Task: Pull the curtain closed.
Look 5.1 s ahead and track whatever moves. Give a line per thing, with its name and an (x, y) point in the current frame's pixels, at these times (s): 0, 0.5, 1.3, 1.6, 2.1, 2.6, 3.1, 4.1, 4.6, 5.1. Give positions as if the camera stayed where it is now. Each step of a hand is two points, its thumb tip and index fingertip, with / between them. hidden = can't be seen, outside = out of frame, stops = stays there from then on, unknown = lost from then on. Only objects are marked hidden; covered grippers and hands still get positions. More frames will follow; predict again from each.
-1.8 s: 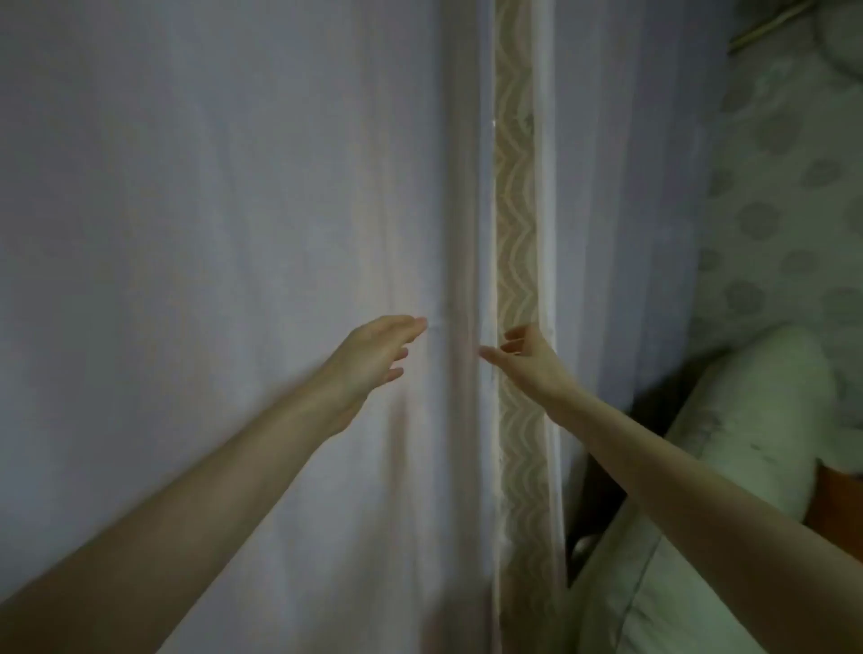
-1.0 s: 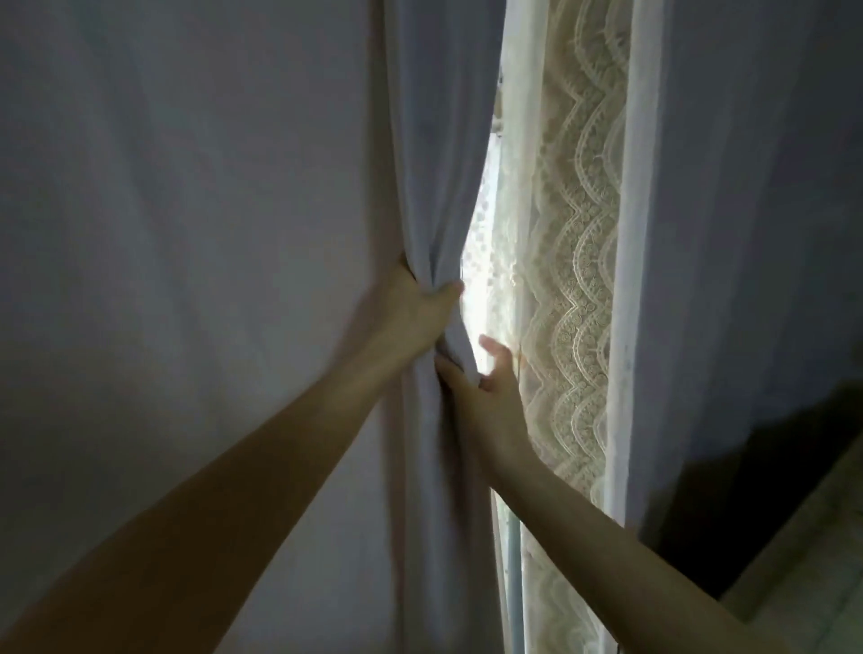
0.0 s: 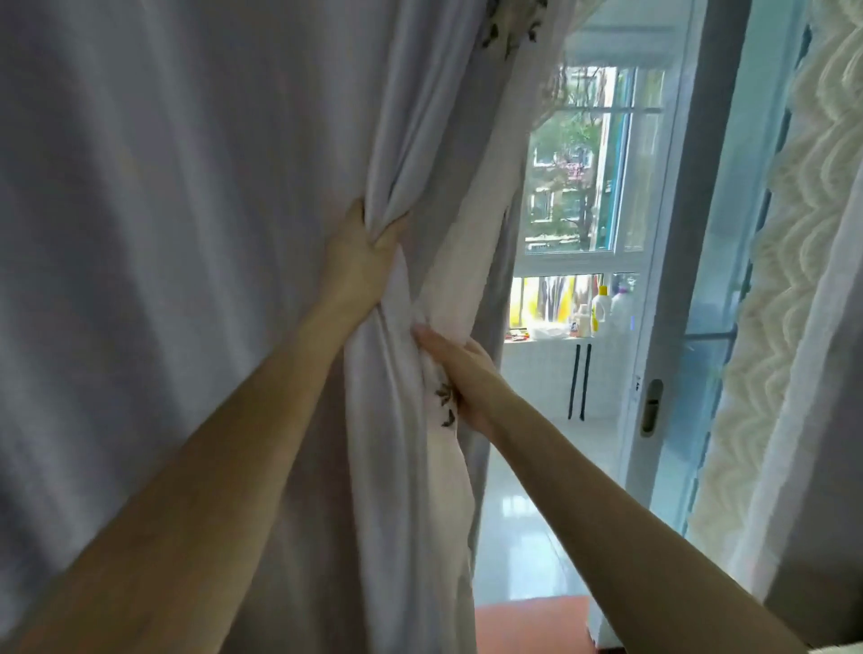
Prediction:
plain mauve curtain panel: (263, 297) (219, 327) (239, 325) (207, 330) outside outside (25, 320) outside outside outside
left hand: (404, 212)/(389, 202) (363, 403)/(338, 376) (368, 348)/(330, 326) (305, 347)/(279, 322) (9, 398)/outside outside outside outside outside outside
right hand: (411, 328)/(410, 332) (384, 324)/(375, 335) (335, 266)/(380, 260) (307, 215)/(344, 201) outside outside outside/(22, 217) outside outside outside

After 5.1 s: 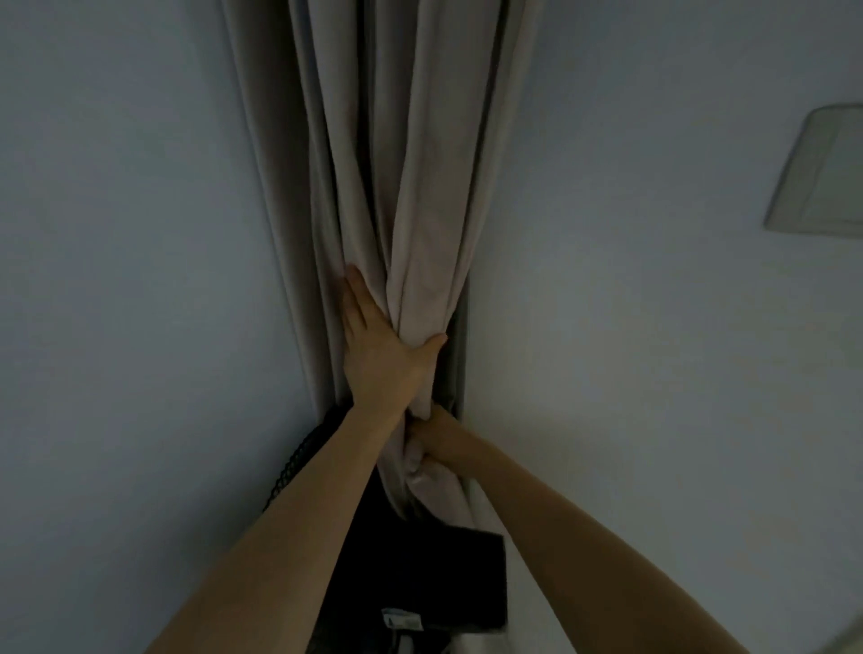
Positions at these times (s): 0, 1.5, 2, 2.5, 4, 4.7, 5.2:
left hand: (454, 330)/(350, 271) outside unknown

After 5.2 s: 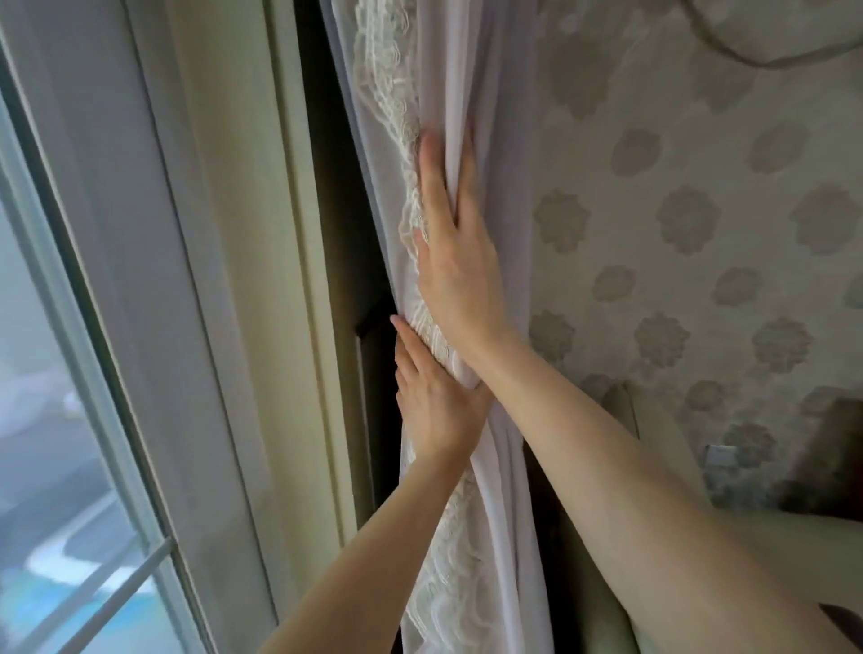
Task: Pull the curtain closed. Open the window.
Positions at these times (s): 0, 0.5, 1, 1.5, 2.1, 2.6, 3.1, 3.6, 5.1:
lace-edged mauve curtain panel: (458, 310) (469, 257) (488, 231) (476, 213) (483, 212) (477, 214) (482, 211) (487, 265) hidden
left hand: (493, 362)/(394, 316) (479, 293)/(426, 253) (498, 312)/(448, 277) (488, 274)/(440, 256) (487, 252)/(472, 217) (474, 268)/(465, 236) (488, 273)/(473, 240) (519, 337)/(499, 296) unknown
right hand: (416, 221)/(432, 140) (478, 184)/(459, 132) (471, 225)/(485, 173) (436, 213)/(487, 156) (493, 171)/(482, 130) (486, 194)/(476, 152) (483, 214)/(484, 181) (559, 338)/(558, 331) unknown

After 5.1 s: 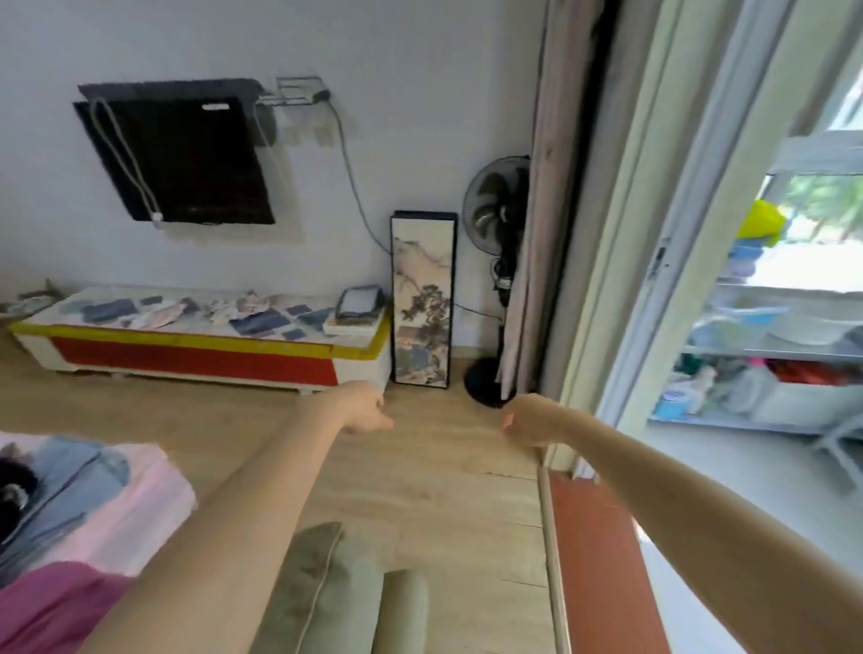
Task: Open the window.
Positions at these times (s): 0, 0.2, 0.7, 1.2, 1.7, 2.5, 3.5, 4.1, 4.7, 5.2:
left hand: (394, 420)/(380, 409) (499, 378)/(485, 373) (686, 312)/(678, 308) (822, 269)/(811, 270) outside outside unknown
right hand: (508, 425)/(504, 425) (604, 399)/(603, 406) (762, 348)/(758, 356) outside outside outside unknown

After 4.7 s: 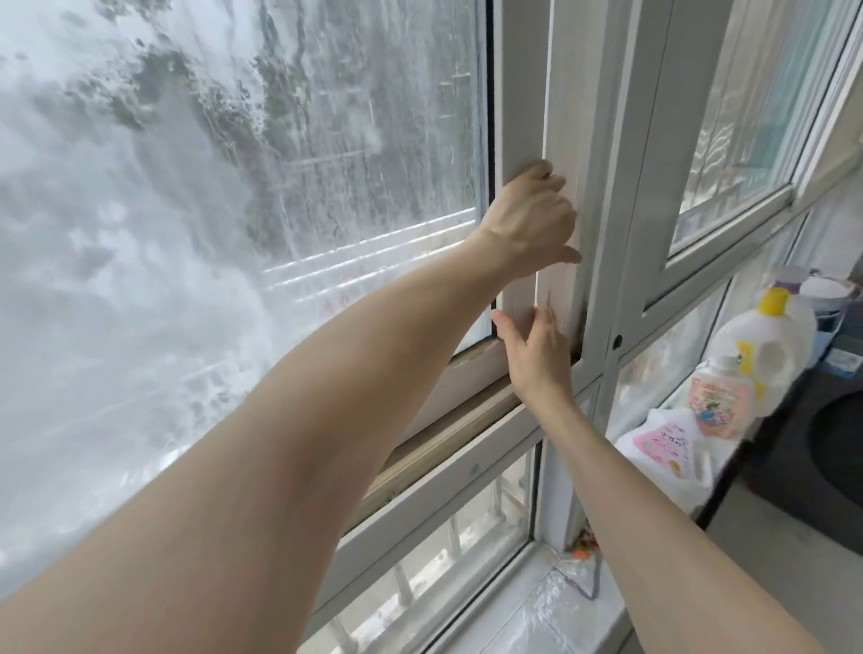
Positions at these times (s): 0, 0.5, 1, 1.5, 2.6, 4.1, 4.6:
foggy sliding window sash: (249, 175) (269, 171) (103, 245) outside outside hidden hidden
left hand: (581, 264)/(533, 243) (568, 255)/(511, 246) (435, 268)/(397, 286) (188, 364)/(127, 410) (89, 293)/outside outside unknown
right hand: (496, 307)/(517, 313) (480, 317)/(498, 321) (359, 377)/(400, 378) (182, 573)/(169, 496) (192, 477)/(164, 366) outside outside

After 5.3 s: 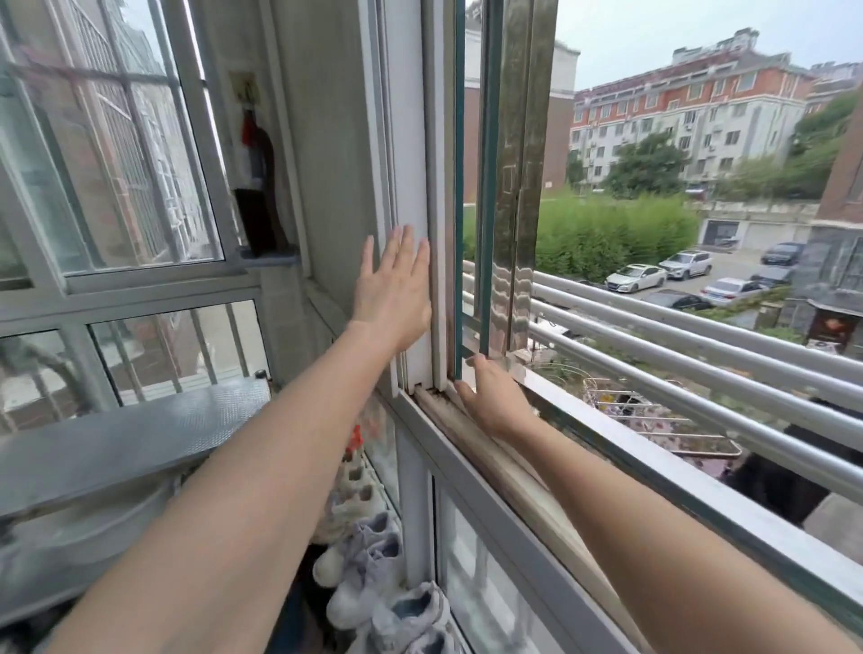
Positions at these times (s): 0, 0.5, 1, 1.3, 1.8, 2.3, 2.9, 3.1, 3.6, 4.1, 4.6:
clear sliding window sash: (121, 135) (121, 135) (121, 135) (121, 135) (121, 135) (121, 135) (121, 135) (121, 135) (157, 191) (130, 196) (74, 193)
left hand: (428, 294)/(421, 233) (18, 553)/(26, 531) outside outside outside (74, 263)/(86, 246) (186, 236)/(198, 223) (222, 235)/(229, 223) (240, 227)/(236, 226) (210, 239)/(200, 234) (155, 241)/(144, 234)
right hand: (457, 379)/(469, 369) (266, 512)/(281, 512) outside outside (80, 328)/(93, 329) (143, 277)/(160, 276) (209, 251)/(227, 253) (216, 242)/(234, 251) (240, 238)/(240, 250) (219, 237)/(206, 251) (133, 253)/(145, 251)

